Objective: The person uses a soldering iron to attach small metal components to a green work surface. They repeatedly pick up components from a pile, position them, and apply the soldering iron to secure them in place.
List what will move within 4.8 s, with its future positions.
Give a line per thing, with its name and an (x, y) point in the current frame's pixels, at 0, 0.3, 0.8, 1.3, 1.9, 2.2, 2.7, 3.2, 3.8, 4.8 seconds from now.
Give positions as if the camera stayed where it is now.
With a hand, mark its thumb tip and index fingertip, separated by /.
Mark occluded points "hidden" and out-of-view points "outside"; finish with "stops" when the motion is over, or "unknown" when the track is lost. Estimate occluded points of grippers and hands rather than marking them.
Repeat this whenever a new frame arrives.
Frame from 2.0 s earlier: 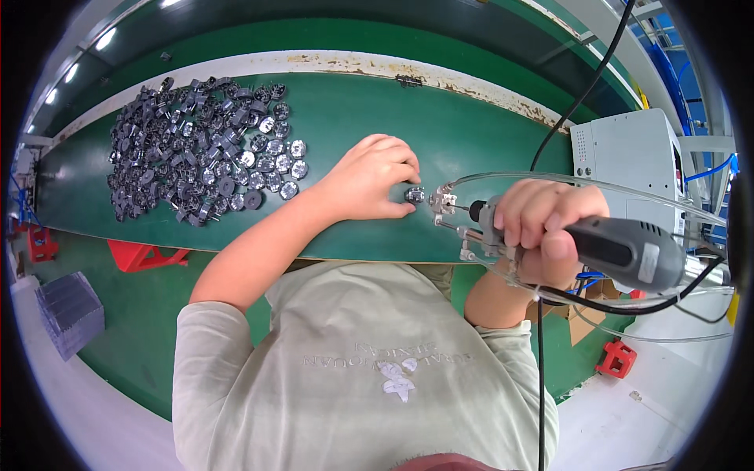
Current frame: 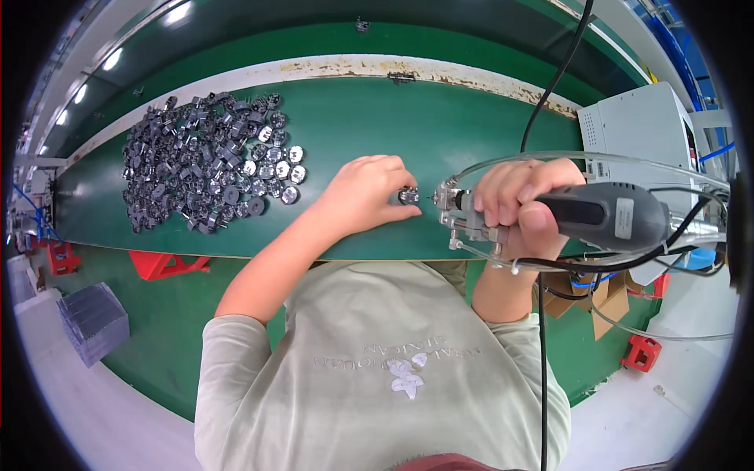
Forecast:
gray electric screwdriver: (568, 210) (556, 212) (546, 209) (524, 195) (542, 221) (533, 224) (565, 231) (561, 222) (559, 217) (541, 219)
round dark plug insert: (409, 195) (415, 201) (414, 202) (416, 200) (418, 202) (419, 202) (408, 185) (360, 7) hidden hidden
left hand: (404, 207)/(405, 180) (407, 217)/(408, 192) (407, 214)/(407, 194) (408, 213)/(409, 194) (408, 212)/(415, 194) (408, 213)/(415, 195) (399, 187)/(399, 173) (285, 98)/(271, 81) (411, 208)/(421, 182) (414, 213)/(417, 195)
right hand: (508, 214)/(533, 194) (493, 211)/(521, 193) (482, 215)/(512, 194) (448, 198)/(475, 184) (494, 233)/(513, 208) (480, 235)/(499, 212) (528, 247)/(533, 216) (508, 229)/(529, 203) (498, 216)/(526, 199) (496, 224)/(517, 203)

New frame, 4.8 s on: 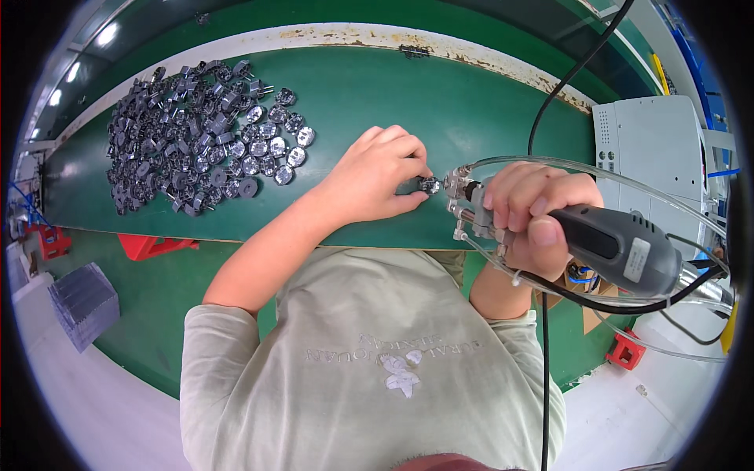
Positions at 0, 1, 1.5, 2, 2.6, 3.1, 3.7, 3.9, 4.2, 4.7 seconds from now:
gray electric screwdriver: (571, 227) (588, 264) (587, 260) (594, 266) (589, 262) (591, 253) (578, 222) (575, 220) (574, 222) (565, 213)
left hand: (418, 197)/(423, 178) (422, 195)/(422, 185) (424, 192)/(426, 185) (424, 190)/(428, 183) (423, 186)/(429, 179) (427, 189)/(430, 165) (416, 197)/(423, 176) stops
right hand: (524, 228)/(545, 204) (579, 306)/(591, 247) (588, 307)/(595, 245) (594, 319)/(602, 253) (606, 316)/(604, 245) (611, 302)/(603, 229) (553, 228)/(558, 199) (551, 229)/(557, 199) (547, 232)/(555, 200) (486, 208)/(521, 193)

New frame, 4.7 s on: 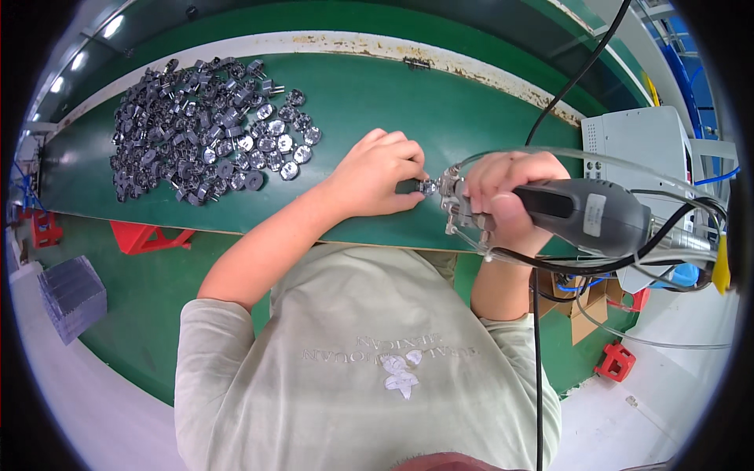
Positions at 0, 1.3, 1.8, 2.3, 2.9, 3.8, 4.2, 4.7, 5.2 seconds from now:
gray electric screwdriver: (551, 205) (544, 215) (599, 222) (565, 224) (552, 221) (542, 213) stops
right hand: (481, 200)/(512, 189) (482, 216)/(509, 203) (587, 215)/(591, 207) (542, 233)/(546, 207) (507, 231)/(524, 206) (497, 235)/(512, 203) (488, 240)/(510, 207) (488, 239)/(510, 206) (497, 247)/(518, 207)

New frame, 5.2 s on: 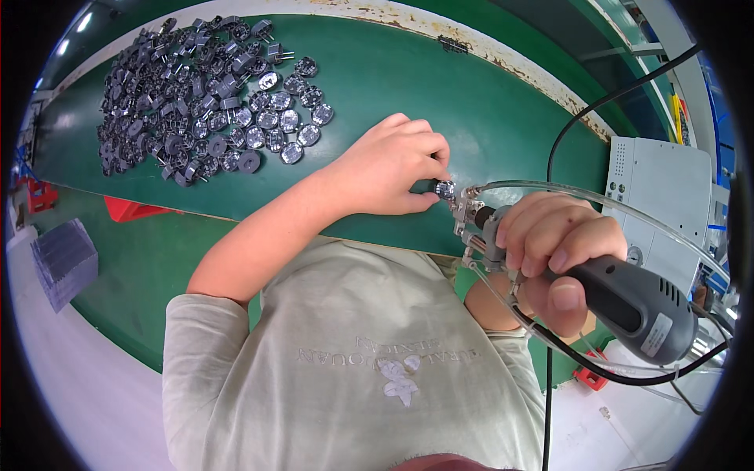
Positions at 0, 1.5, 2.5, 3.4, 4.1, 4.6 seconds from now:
gray electric screwdriver: (587, 277) (575, 269) (599, 225) (621, 274) (608, 255) (603, 255)
round dark plug insert: (444, 188) (442, 198) hidden outside hidden hidden
round dark plug insert: hidden hidden hidden (436, 164) (435, 180) (436, 180)
left hand: (426, 197)/(440, 181) (426, 197)/(434, 181) (421, 4)/outside (422, 178)/(434, 153) (426, 191)/(433, 171) (429, 190)/(434, 170)
right hand: (533, 299)/(565, 256) (504, 258)/(538, 242) (528, 210)/(561, 200) (589, 269)/(599, 249) (579, 263)/(583, 230) (575, 268)/(581, 230)

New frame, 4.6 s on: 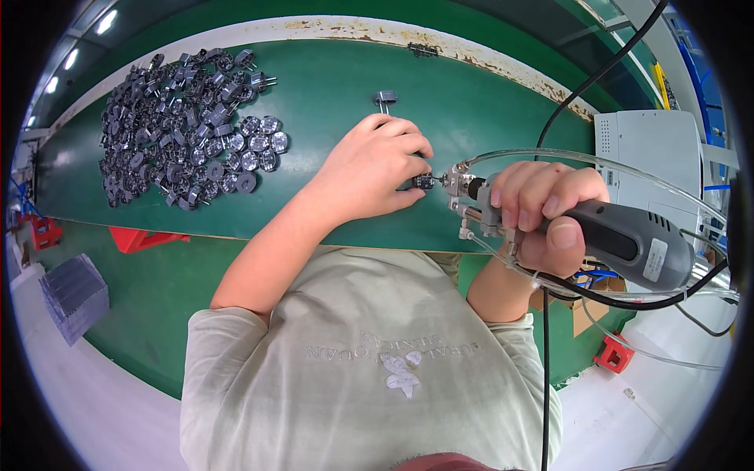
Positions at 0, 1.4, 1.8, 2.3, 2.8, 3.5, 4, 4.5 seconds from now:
gray electric screwdriver: (581, 224) (576, 232) (605, 231) (587, 239) (571, 232) (600, 236) (579, 234) (571, 236)
right hand: (552, 240)/(558, 204) (529, 232)/(548, 215) (581, 226)/(593, 209) (550, 238)/(566, 219) (519, 238)/(539, 214) (589, 236)/(598, 218) (553, 255)/(566, 221) (527, 258)/(544, 217)

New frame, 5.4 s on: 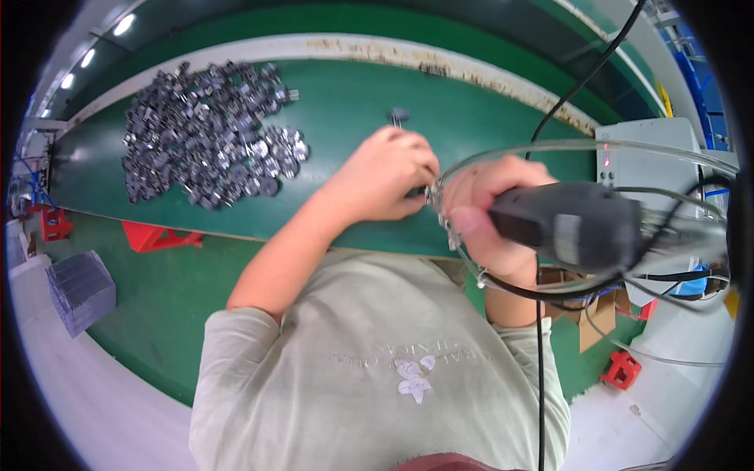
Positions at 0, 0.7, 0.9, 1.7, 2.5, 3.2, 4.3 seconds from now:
gray electric screwdriver: (544, 220) (589, 213) (596, 229) (597, 223) (585, 218) (576, 215) (588, 221)
round dark plug insert: (429, 192) (415, 25) (250, 36) stops
round dark plug insert: (399, 115) (399, 115) (404, 113) (442, 183) stops
left hand: (419, 197)/(424, 188) (400, 41)/(395, 23) (398, 125)/(404, 107) (424, 192)/(434, 168) (429, 195)/(430, 180) (427, 195)/(429, 179) (430, 197)/(437, 173)
right hand: (447, 213)/(478, 208) (532, 210)/(553, 198) (554, 227)/(560, 205) (572, 219)/(571, 205) (533, 210)/(555, 199) (525, 216)/(546, 197) (570, 225)/(575, 204)

